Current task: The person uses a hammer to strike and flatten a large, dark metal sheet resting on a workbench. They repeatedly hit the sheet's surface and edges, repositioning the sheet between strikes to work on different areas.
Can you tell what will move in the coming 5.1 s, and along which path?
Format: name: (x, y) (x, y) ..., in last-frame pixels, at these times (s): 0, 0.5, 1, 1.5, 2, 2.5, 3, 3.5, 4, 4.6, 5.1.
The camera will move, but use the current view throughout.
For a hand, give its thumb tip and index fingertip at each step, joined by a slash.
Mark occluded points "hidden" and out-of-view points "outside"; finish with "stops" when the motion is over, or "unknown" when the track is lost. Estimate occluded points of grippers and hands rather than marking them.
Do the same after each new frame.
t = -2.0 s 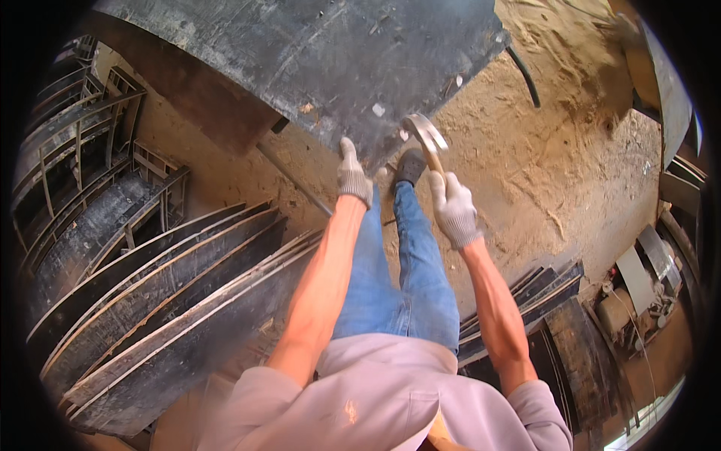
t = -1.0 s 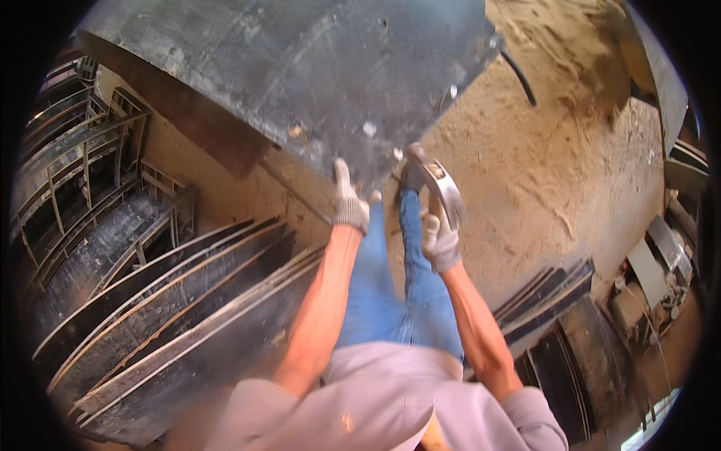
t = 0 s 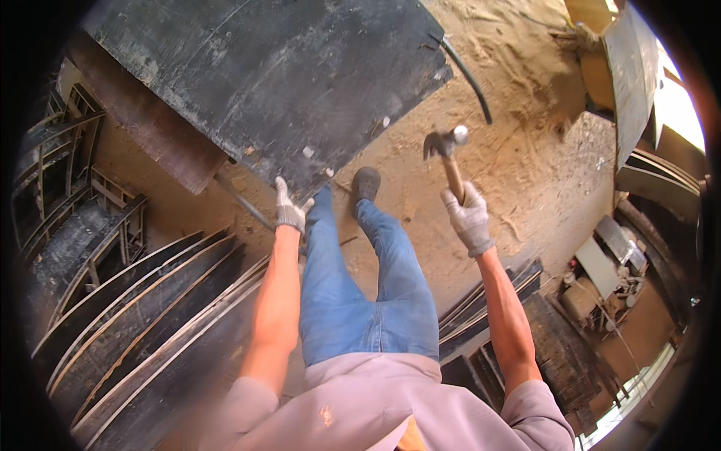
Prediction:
claw hammer with wooden handle: (451, 167) (385, 156) (394, 124) (408, 116) (404, 117) (407, 118) (416, 130) (402, 160) (390, 135) (399, 157) (372, 109)
large dark curved sheet: (276, 68) (305, 87) (334, 88) (330, 71) (326, 70) (332, 73) (330, 76) (330, 81) (331, 71) (335, 81) (335, 83)
left hand: (277, 177)/(294, 176) (320, 165)/(362, 143) (326, 169)/(346, 145) (325, 171)/(343, 149) (330, 156)/(360, 126) (337, 153)/(367, 127) (333, 159)/(364, 131) (334, 166)/(367, 129) (337, 167)/(360, 134) stops
right hand: (445, 191)/(450, 191) (412, 139)/(414, 135) (406, 107)/(409, 103) (406, 104)/(413, 98) (411, 113)/(420, 106) (411, 117)/(425, 109) (425, 142)/(428, 124) (417, 158)/(429, 143) (403, 146)/(420, 134) (412, 159)/(429, 147) (384, 113)/(412, 103)

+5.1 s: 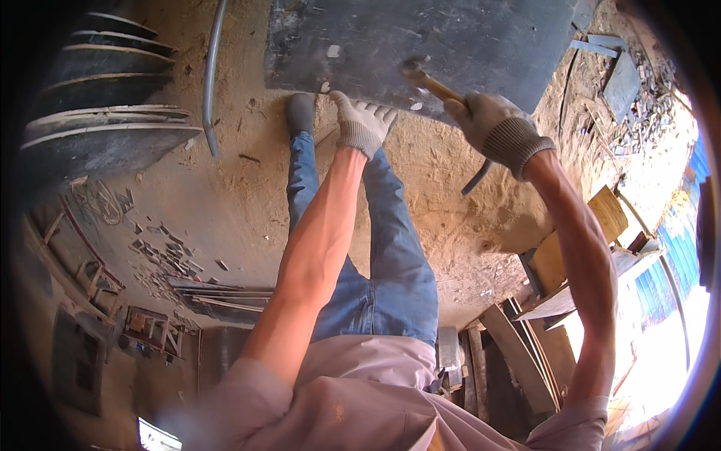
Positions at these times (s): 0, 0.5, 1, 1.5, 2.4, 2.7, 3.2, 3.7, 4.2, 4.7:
claw hammer with wooden handle: (437, 89) (452, 135) (482, 85) (447, 155) (429, 153) (429, 152) (418, 189) (420, 224) (421, 195) (430, 189)
large dark curved sheet: (417, 39) (420, 45) (414, 44) (421, 42) (412, 37) (411, 37) (414, 39) (416, 32) (422, 21) outside
left hand: (329, 93)/(371, 98) (330, 95)/(373, 99) (332, 89)/(370, 102) (334, 89)/(368, 103) (328, 86)/(358, 100) (326, 88)/(359, 102) (329, 95)/(361, 115) (325, 97)/(362, 115) (328, 96)/(361, 115) (328, 101)/(372, 120)
right hand: (445, 104)/(467, 126) (463, 147)/(484, 161) (483, 102)/(483, 134) (436, 173)/(443, 159) (425, 176)/(423, 178) (420, 176)/(425, 163) (417, 201)/(432, 198) (427, 212)/(443, 209) (417, 219)/(437, 215) (427, 218)/(437, 221)

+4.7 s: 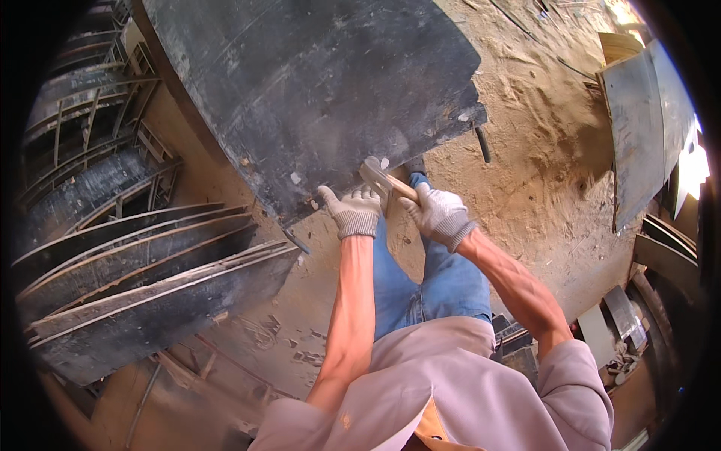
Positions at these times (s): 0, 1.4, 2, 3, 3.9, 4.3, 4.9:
claw hammer with wooden handle: (398, 186) (483, 97) (458, 117) (469, 144) (507, 144) (422, 179) (408, 190)
large dark curved sheet: (310, 85) (256, 33) (252, 30) (268, 47) (261, 51) (260, 49) (255, 40)
left hand: (317, 187)/(359, 173) (322, 175)/(360, 173) (323, 175)/(355, 173) (314, 172)/(346, 171) (306, 175)/(340, 175) (303, 169)/(336, 170) (302, 168)/(335, 169)
right hand: (410, 204)/(425, 200) (456, 104)/(450, 116) (437, 123)/(437, 133) (464, 156)/(476, 161) (485, 141)/(483, 151) (431, 175)/(445, 164) (431, 186)/(440, 187)

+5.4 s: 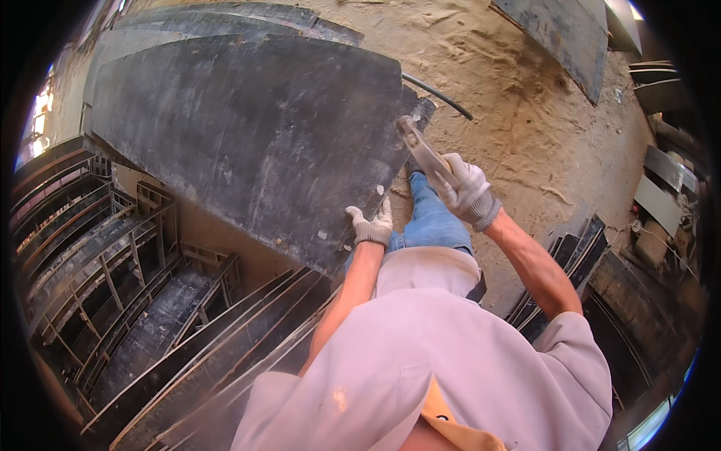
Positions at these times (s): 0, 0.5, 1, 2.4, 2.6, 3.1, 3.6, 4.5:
claw hammer with wooden handle: (433, 162) (420, 149) (435, 154) (451, 159) (448, 156) (440, 155) (425, 137) (427, 124)
large dark curved sheet: (257, 138) (259, 136) (257, 133) (260, 120) (262, 124) (260, 129) (256, 126) (254, 126)
left hand: (344, 206)/(367, 194) (340, 204)/(362, 192) (339, 207)/(360, 193) (331, 205)/(354, 193) stops
right hand: (432, 175)/(437, 163) (420, 161)/(429, 159) (425, 157)/(424, 153) (455, 158)/(447, 169) (454, 145)/(446, 151) (450, 149)/(445, 157) (442, 129)/(424, 156) (405, 121)/(407, 128)

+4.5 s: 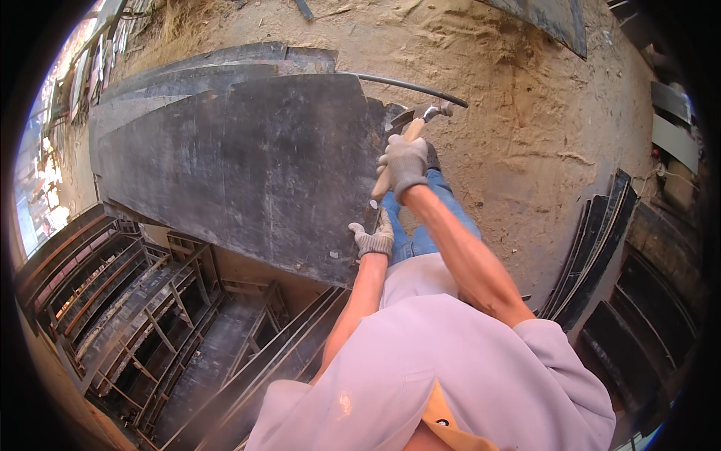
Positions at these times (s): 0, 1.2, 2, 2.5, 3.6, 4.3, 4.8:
claw hammer with wooden handle: (413, 132) (436, 124) (424, 137) (413, 144) (193, 108) (222, 48) (242, 54)
large dark curved sheet: (257, 169) (257, 178) (253, 177) (252, 178) (88, 317) (111, 389) (116, 362)
left hand: (347, 222)/(367, 207) (345, 223)/(364, 204) (342, 223)/(360, 206) (341, 226)/(359, 208) (173, 425)/(206, 403) (160, 399)/(200, 395) (135, 346)/(174, 334)
right hand: (391, 135)/(395, 141) (427, 136)/(437, 144) (419, 152)/(425, 154) (408, 156)/(414, 156) (209, 141)/(243, 129) (205, 91)/(190, 74) (260, 65)/(271, 60)

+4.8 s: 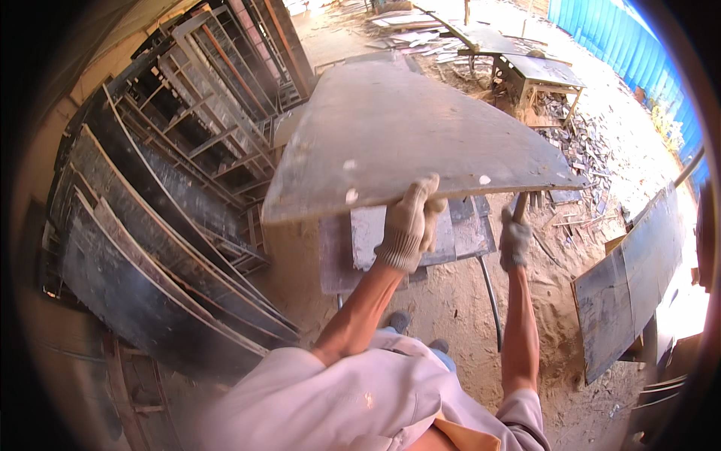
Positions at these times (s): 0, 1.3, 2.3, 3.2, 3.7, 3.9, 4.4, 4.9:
claw hammer with wooden handle: (520, 205) (474, 177) (512, 199) (435, 248) (414, 284) (422, 294) (452, 280) (434, 279)
large dark curved sheet: (406, 135) (447, 120) (408, 144) (431, 165) (443, 198) (460, 201) (491, 211) (470, 177)
left hand: (439, 169)/(453, 204) (419, 146)/(427, 192) (431, 228)/(442, 266) (390, 179)/(393, 197) (448, 234)/(436, 247) (459, 244)/(446, 256) (512, 243)/(496, 250) (508, 245)/(494, 253)
right hand: (517, 218)/(519, 221) (457, 191)/(465, 193) (505, 184)/(490, 176) (424, 262)/(426, 269) (404, 292)/(405, 304) (412, 299)/(408, 306) (441, 288)/(430, 297) (419, 270)/(416, 270)

